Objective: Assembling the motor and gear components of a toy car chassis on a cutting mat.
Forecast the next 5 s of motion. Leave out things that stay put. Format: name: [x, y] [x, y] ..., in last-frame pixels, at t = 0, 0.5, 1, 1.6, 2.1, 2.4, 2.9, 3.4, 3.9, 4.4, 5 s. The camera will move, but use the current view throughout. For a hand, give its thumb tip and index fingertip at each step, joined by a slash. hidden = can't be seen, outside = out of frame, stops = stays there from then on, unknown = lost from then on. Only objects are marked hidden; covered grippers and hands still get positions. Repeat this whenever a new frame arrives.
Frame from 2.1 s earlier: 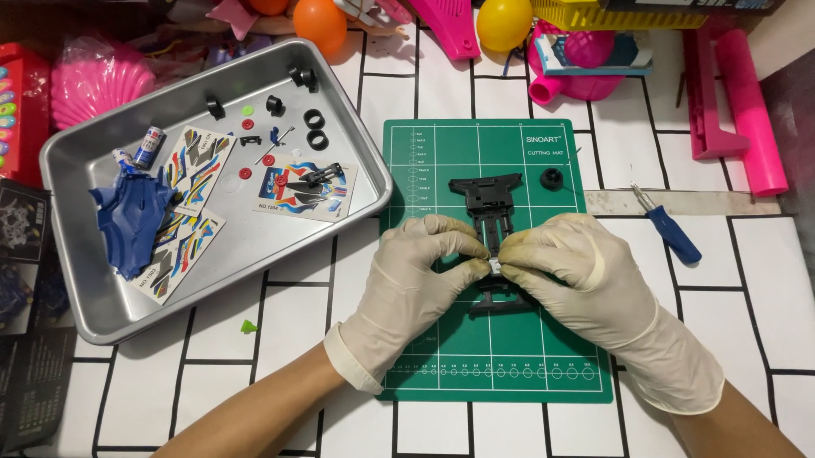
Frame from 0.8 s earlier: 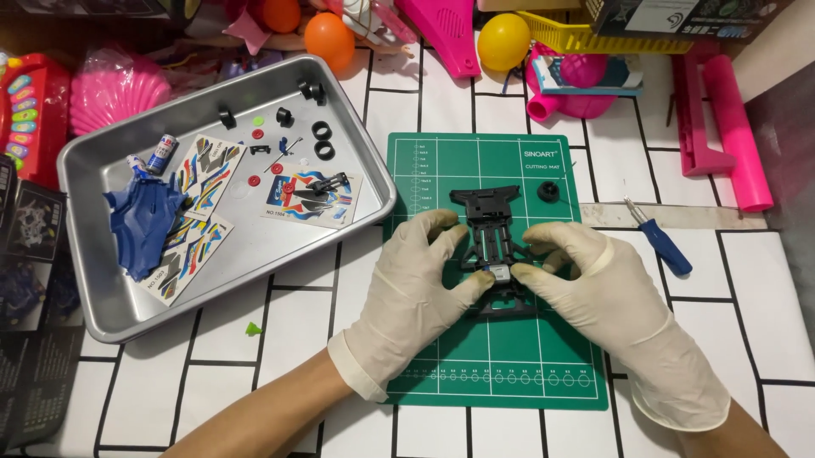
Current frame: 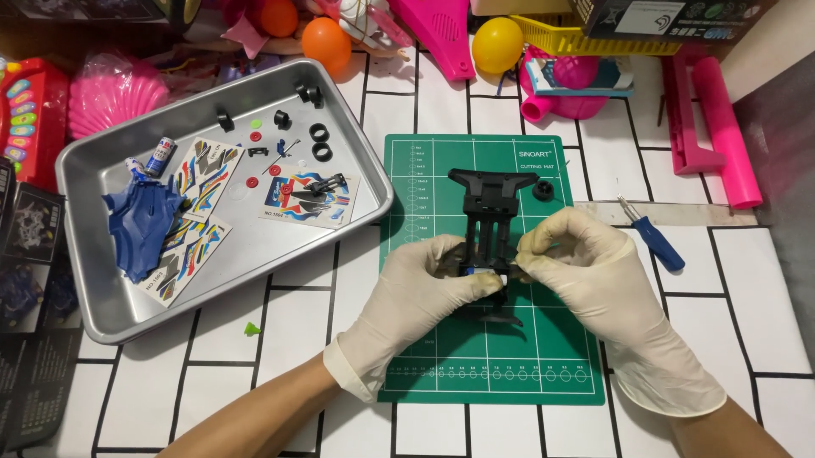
left hand: [508, 286]/[495, 259] [493, 289]/[486, 272] [501, 293]/[495, 264] [497, 286]/[478, 286] [502, 283]/[482, 280] [498, 283]/[473, 285] [501, 289]/[482, 278] [480, 265]/[476, 240] [458, 261]/[465, 237] [451, 260]/[456, 245] [454, 265]/[453, 244]
right hand: [520, 261]/[531, 247] [514, 272]/[533, 262] [521, 268]/[544, 261] [522, 269]/[543, 262] [522, 267]/[546, 261] [517, 271]/[539, 265] [517, 268]/[541, 262] [518, 262]/[542, 254] [519, 250]/[528, 245] [516, 269]/[513, 240] [526, 260]/[509, 232]

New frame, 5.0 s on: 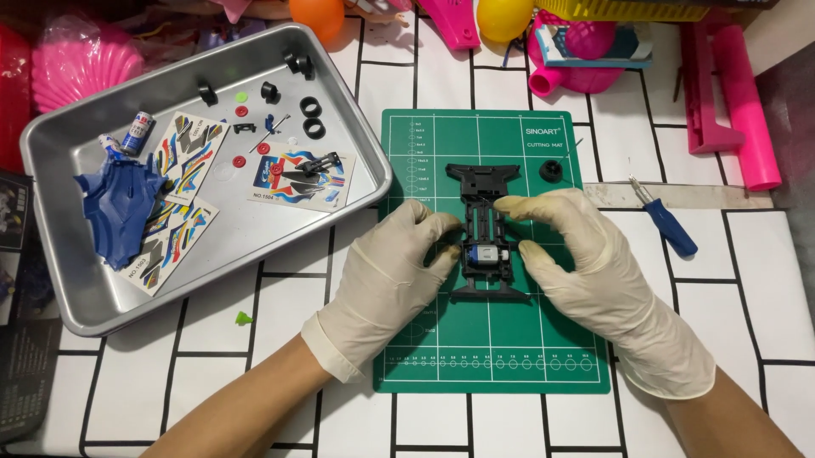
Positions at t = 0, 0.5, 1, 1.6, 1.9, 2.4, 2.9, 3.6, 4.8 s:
black wheel with metal axle: [551, 172] [551, 172] [551, 172] [551, 172] [551, 172] [551, 172] [551, 172] [552, 193] [531, 254]
left hand: [454, 250]/[454, 228] [453, 250]/[455, 230] [451, 250]/[455, 227] [437, 233]/[447, 214] [363, 166]/[369, 157] [227, 103]/[241, 99] [237, 97]/[234, 91] [415, 172]/[429, 158] [510, 261]/[510, 258]
right hand: [531, 246]/[514, 216] [520, 242]/[496, 203] [556, 233]/[519, 206] [539, 232]/[534, 205] [551, 220]/[547, 206] [600, 172]/[608, 161] [574, 176]/[596, 130] [561, 211]/[543, 195] [548, 262]/[531, 260]

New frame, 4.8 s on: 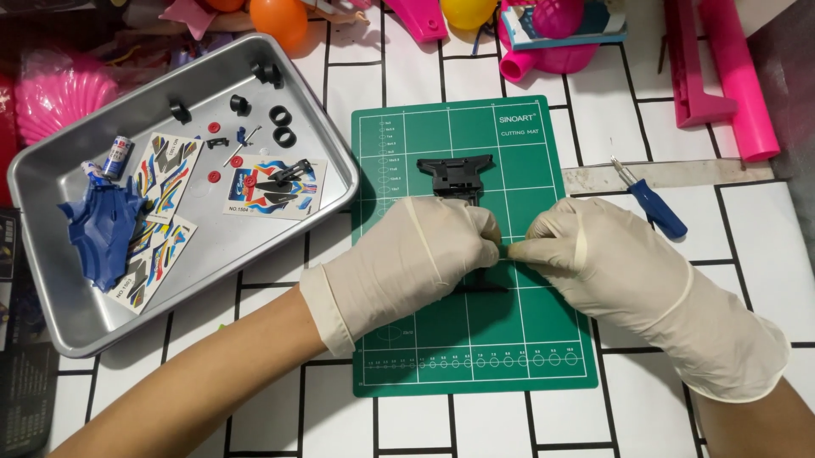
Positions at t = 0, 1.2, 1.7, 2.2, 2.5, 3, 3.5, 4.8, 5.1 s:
black toy car chassis: [463, 200] [435, 212] [413, 210] [413, 220] [415, 220] [415, 218] [418, 218] [428, 214] [424, 213]
small silver and blue motor: hidden [435, 250] [418, 246] [415, 255] [417, 256] [418, 251] [421, 255] [424, 248] [424, 248]
small green gear: hidden hidden [425, 258] [409, 258] hidden hidden hidden hidden hidden
black wheel with metal axle: [512, 248] [485, 260] [476, 256] [473, 263] [471, 268] [470, 267] [467, 266] [464, 264] [462, 262]
left hand: [484, 258]/[487, 254] [454, 260]/[438, 214] [437, 262]/[431, 194] [431, 264]/[428, 198] [433, 266]/[431, 203] [435, 260]/[429, 206] [438, 266]/[433, 212] [436, 260]/[428, 184] [435, 256]/[421, 181]
right hand: [528, 255]/[510, 254] [504, 259]/[484, 254] [496, 253]/[475, 251] [496, 253]/[473, 254] [500, 253]/[473, 256] [475, 270]/[466, 258] [481, 265]/[468, 257] [472, 265]/[468, 256] [469, 261]/[464, 254]

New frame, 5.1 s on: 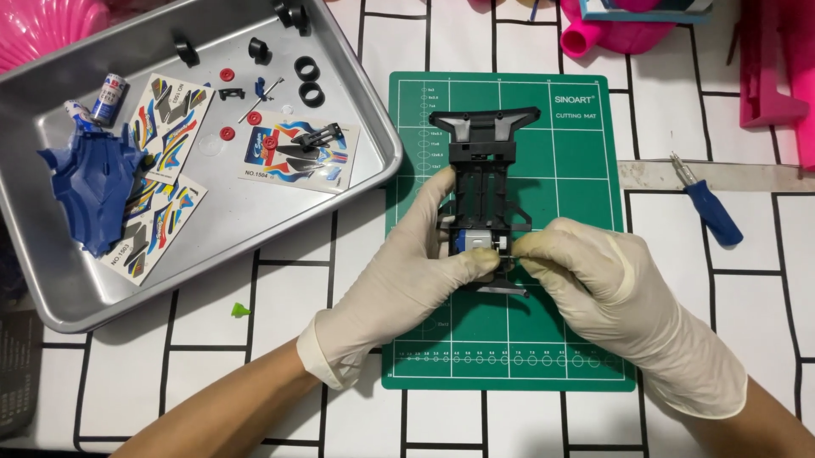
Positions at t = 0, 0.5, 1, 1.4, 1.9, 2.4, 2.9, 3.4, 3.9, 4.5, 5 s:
black toy car chassis: [481, 202] [483, 201] [484, 205] [483, 207] [475, 192] [466, 194] [461, 182] [462, 179] [463, 182] [462, 180] [457, 176]
small silver and blue motor: [476, 240] [475, 241] [475, 247] [477, 247] [470, 232] [465, 232] [457, 219] stops
small green gear: hidden hidden hidden hidden [493, 243] [487, 241] [481, 231] hidden hidden hidden hidden
black wheel with metal axle: [512, 257] [513, 259] [509, 264] [510, 263] [571, 244] [541, 235] [531, 231] [539, 233] [548, 236] [551, 232] [548, 228]
left hand: [499, 254]/[475, 164] [495, 258]/[473, 166] [494, 263]/[478, 176] [499, 263]/[477, 175] [494, 249]/[472, 166] [492, 246]/[468, 175] [479, 233]/[464, 164] [483, 232]/[467, 164] [490, 239]/[471, 170] [484, 238]/[469, 173] [483, 229]/[460, 164]
right hand: [523, 258]/[519, 250] [526, 259]/[522, 249] [524, 260]/[520, 256] [523, 259]/[522, 257] [541, 259]/[542, 225] [537, 252]/[535, 230] [530, 252]/[527, 237] [536, 253]/[531, 226] [546, 259]/[540, 223] [549, 253]/[546, 215] [540, 251]/[542, 212]

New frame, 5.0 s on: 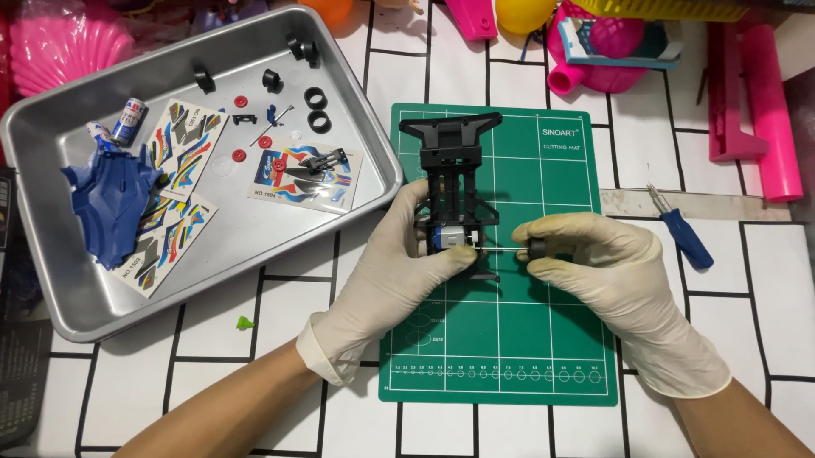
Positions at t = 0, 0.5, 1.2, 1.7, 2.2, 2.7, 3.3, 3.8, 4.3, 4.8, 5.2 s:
black toy car chassis: [452, 200] [459, 211] [451, 212] [450, 214] [460, 219] [460, 220] [462, 223] [462, 222] [464, 223] [468, 228] [469, 228]
small silver and blue motor: [450, 237] [455, 245] [448, 249] [448, 251] [454, 257] [455, 257] [456, 261] [454, 260] [457, 261] stops
black wheel with metal axle: [535, 249] [536, 257] [533, 258] [529, 266] [520, 274] [511, 273] [502, 278] [501, 276] [501, 277] [495, 281] [495, 282]
left hand: [475, 249]/[455, 189] [478, 260]/[461, 200] [474, 264]/[465, 209] [475, 268]/[464, 214] [479, 275]/[472, 217] [479, 274]/[470, 219] [483, 279]/[472, 221] [482, 281]/[471, 218] [478, 282]/[470, 222] [477, 285]/[472, 229] [477, 287]/[473, 232]
right hand: [528, 270]/[530, 234] [527, 275]/[530, 248] [526, 277]/[527, 246] [521, 282]/[516, 256] [515, 268]/[509, 267] [507, 265]/[509, 267] [499, 270]/[500, 275] [502, 266]/[503, 273] [502, 270]/[504, 272] [497, 273]/[500, 279] [498, 273]/[500, 280]

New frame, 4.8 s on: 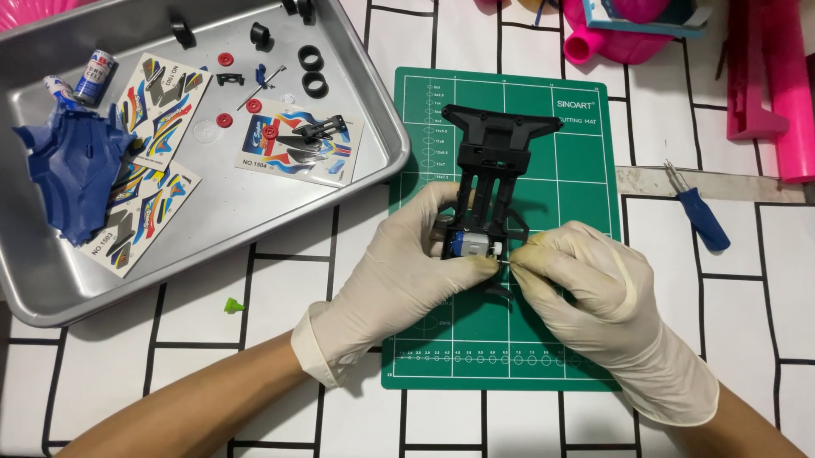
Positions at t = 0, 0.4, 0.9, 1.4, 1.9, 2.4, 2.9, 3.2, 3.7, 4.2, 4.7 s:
black wheel with metal axle: [511, 262] [510, 262] [506, 263] [511, 264] [526, 256] [524, 257] [522, 253] [519, 258] [523, 256] [517, 258] [518, 249]
left hand: [492, 266]/[486, 205] [492, 267]/[487, 208] [495, 266]/[485, 209] [498, 264]/[485, 207] [493, 253]/[483, 195] [496, 254]/[482, 197] [495, 258]/[478, 199] [494, 258]/[480, 204] [493, 262]/[477, 189] [492, 263]/[477, 192] [467, 211]/[486, 200]
right hand: [513, 253]/[517, 260] [513, 253]/[516, 260] [507, 256]/[512, 261] [507, 260]/[511, 257] [516, 275]/[527, 242] [511, 274]/[525, 243] [517, 276]/[522, 240] [509, 274]/[520, 246] [514, 274]/[523, 242] [507, 275]/[517, 247] [511, 269]/[517, 236]

